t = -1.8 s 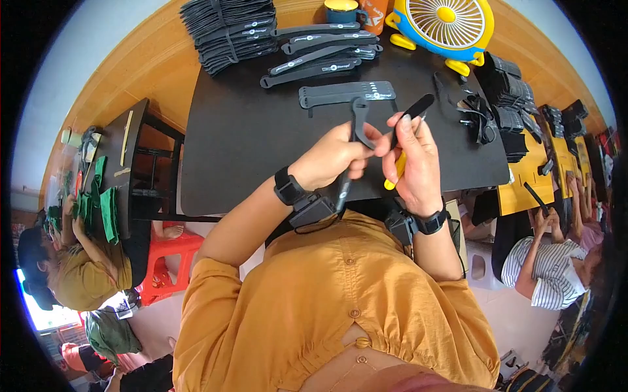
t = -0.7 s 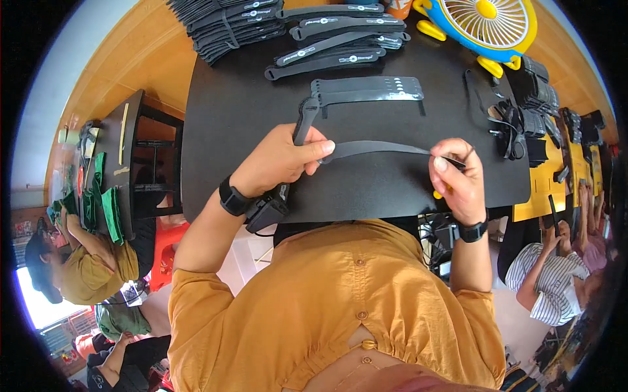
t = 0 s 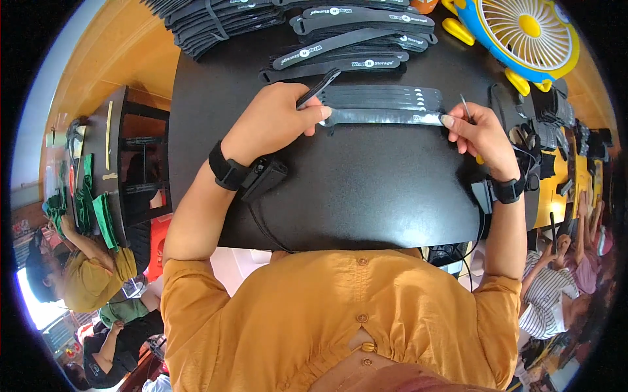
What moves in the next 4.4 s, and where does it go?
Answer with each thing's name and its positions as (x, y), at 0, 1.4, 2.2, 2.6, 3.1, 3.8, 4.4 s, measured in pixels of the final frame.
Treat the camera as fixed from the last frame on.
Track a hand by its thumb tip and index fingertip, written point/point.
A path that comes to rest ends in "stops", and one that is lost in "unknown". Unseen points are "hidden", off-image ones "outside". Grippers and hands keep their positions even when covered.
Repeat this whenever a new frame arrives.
yellow-handled awl tool: (472, 125) (471, 125) (466, 121) (470, 121) (411, 177) (443, 201) (422, 227)
thin stack of black hook-and-loop straps: (306, 96) (301, 100) (300, 99) (296, 97) (370, 175) (393, 185) (404, 157)
left hand: (326, 110)/(313, 116) (324, 115)/(311, 118) (320, 113)/(307, 118) (319, 113)/(299, 110) (379, 191)/(377, 191) (353, 231)/(366, 236) (377, 227)/(402, 214)
right hand: (446, 118)/(450, 124) (444, 118)/(450, 126) (439, 118)/(446, 125) (446, 114)/(451, 112) (371, 178)/(365, 162) (453, 153)/(434, 151) (415, 190)/(400, 187)

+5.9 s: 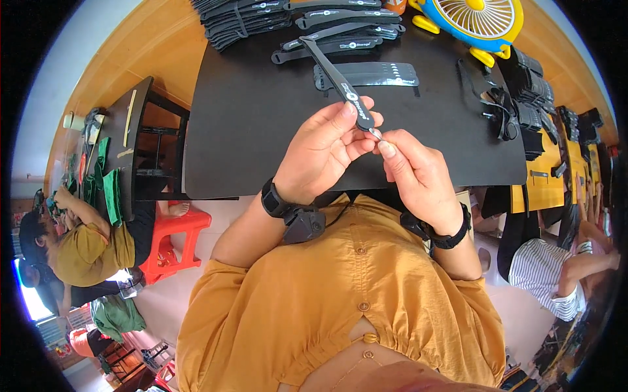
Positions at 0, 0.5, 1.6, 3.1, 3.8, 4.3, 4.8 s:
yellow-handled awl tool: (382, 141) (379, 141) (382, 147) (381, 148) (376, 148) (369, 147) (381, 167)
thin stack of black hook-and-loop straps: (337, 80) (328, 84) (335, 91) (343, 99) (346, 109) (349, 116) (347, 110)
left hand: (341, 105)/(369, 100) (348, 110)/(367, 107) (356, 120)/(372, 116) (381, 139)/(354, 139) (365, 135)/(358, 140) (355, 134)/(352, 145) (343, 122)/(351, 137)
right hand: (382, 150)/(378, 146) (381, 149)/(375, 159) (385, 152)/(383, 161) (386, 155)/(374, 127) (379, 156)/(370, 127) (371, 159)/(364, 130) (376, 141)/(360, 119)

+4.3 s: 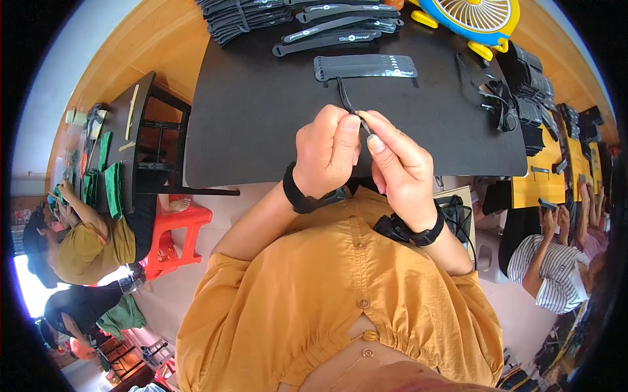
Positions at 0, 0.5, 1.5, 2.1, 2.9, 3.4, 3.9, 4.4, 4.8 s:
yellow-handled awl tool: (369, 132) (381, 153) (384, 143) (398, 147) (443, 132) (441, 119) (438, 81) stops
black hook-and-loop strap: hidden hidden hidden (387, 114) (414, 127) (380, 128) (370, 89) stops
thin stack of black hook-and-loop straps: (348, 103) (346, 97) (364, 85) (366, 122) (325, 119) (306, 106) (306, 78) stops
left hand: (354, 120)/(352, 132) (343, 108)/(351, 124) (363, 133)/(369, 114) (385, 129)/(388, 120) (354, 130)/(360, 131) (329, 118)/(329, 122) (319, 86)/(313, 91) (322, 88)/(310, 91) (317, 89)/(304, 93)
right hand: (371, 145)/(363, 116) (375, 126)/(360, 106) (360, 129)/(359, 112) (397, 99)/(383, 108) (463, 99)/(445, 99) (422, 124)/(416, 129) (417, 85)/(422, 91) stops

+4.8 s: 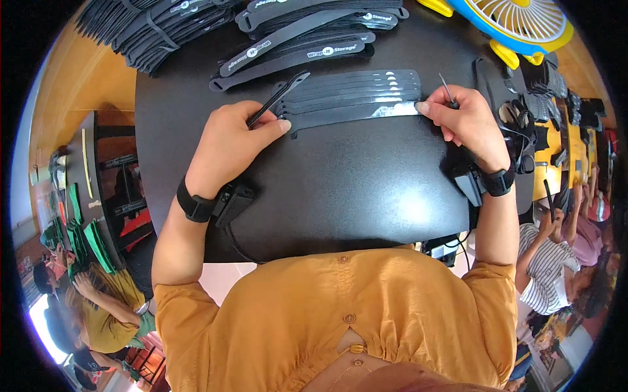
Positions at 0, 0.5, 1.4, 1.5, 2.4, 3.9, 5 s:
yellow-handled awl tool: (453, 105) (452, 102) (438, 189) (435, 203) (378, 225) (351, 239) (349, 279)
thin stack of black hook-and-loop straps: (263, 111) (264, 112) (376, 193) (392, 192) (321, 165) (289, 169) (305, 248)
left hand: (284, 125)/(267, 128) (288, 124)/(269, 127) (363, 210)/(369, 212) (355, 221)/(372, 219) (331, 205)/(367, 180) (300, 204)/(330, 176) (320, 279)/(330, 254)
right hand: (423, 106)/(428, 112) (421, 104)/(427, 110) (403, 170)/(386, 166) (430, 152)/(410, 153) (382, 236)/(377, 228) (360, 242)/(341, 218) (360, 279)/(336, 271)

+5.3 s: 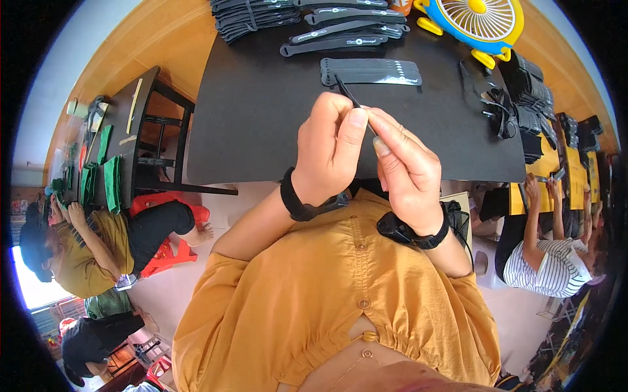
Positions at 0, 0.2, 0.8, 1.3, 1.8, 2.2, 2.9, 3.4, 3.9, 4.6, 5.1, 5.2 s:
yellow-handled awl tool: (375, 136) (370, 138) (365, 136) (373, 163) (402, 143) (407, 151) (412, 134) (440, 132) (417, 147) (390, 144) (420, 131) (428, 127)
black hook-and-loop strap: hidden hidden hidden hidden hidden hidden hidden (435, 99) (382, 126) (381, 123) (417, 90) (432, 87)
thin stack of black hook-and-loop straps: (350, 98) (351, 103) (348, 102) (348, 101) (346, 104) (353, 98) (394, 79) (394, 128) (377, 143) (346, 158) (318, 158) (303, 164)
left hand: (356, 114)/(352, 118) (352, 118)/(350, 118) (344, 113)/(347, 120) (346, 111)/(348, 118) (370, 133)/(365, 128) (373, 132)/(368, 141) (369, 126)/(372, 129) (353, 156)/(359, 160) (378, 134)/(380, 100) (370, 139)/(375, 103) (338, 145)/(338, 159) (325, 144)/(325, 157)
right hand: (379, 148)/(369, 117) (376, 147)/(363, 121) (369, 148)/(360, 120) (373, 141)/(362, 120) (381, 126)/(372, 125) (382, 129)/(384, 125) (384, 119)/(384, 113) (457, 81)/(443, 84) (388, 131)/(391, 118) (363, 128)/(362, 124) (427, 86)/(417, 91) (443, 81)/(433, 85)

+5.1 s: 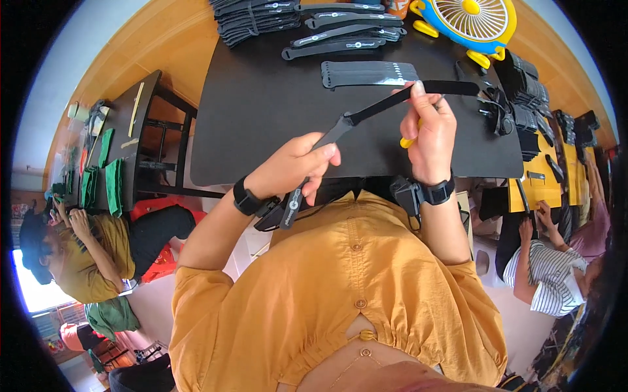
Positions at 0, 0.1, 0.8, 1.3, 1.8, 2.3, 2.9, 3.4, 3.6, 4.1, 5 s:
yellow-handled awl tool: (414, 132) (422, 127) (434, 125) (443, 123) (441, 98) (444, 94) (441, 94) (441, 93) (449, 92) (390, 121) (382, 130)
black hook-and-loop strap: (410, 91) (425, 87) (409, 105) (388, 112) (370, 91) (370, 88) stops
thin stack of black hook-and-loop straps: (314, 162) (300, 168) (314, 116) (306, 103) (312, 89) (312, 88) (312, 87) (310, 87) (300, 81) (366, 105) (337, 76)
left hand: (334, 148)/(334, 162) (320, 147)/(321, 160) (340, 107)/(344, 121) (331, 109)/(329, 114) (329, 94)/(323, 99) (329, 94)/(315, 100) (328, 95)/(315, 101) (327, 94)/(312, 93) (316, 80)/(310, 86) (342, 101)/(361, 107) (350, 100)/(370, 95)
right hand: (420, 87)/(410, 93) (435, 81)/(426, 86) (407, 114)/(402, 102) (412, 143)/(402, 130) (417, 98)/(410, 102) (421, 97)/(424, 101) (419, 96)/(424, 103) (421, 93)/(423, 93) (430, 90)/(427, 85) (359, 116)/(367, 130) (385, 138)/(381, 134)

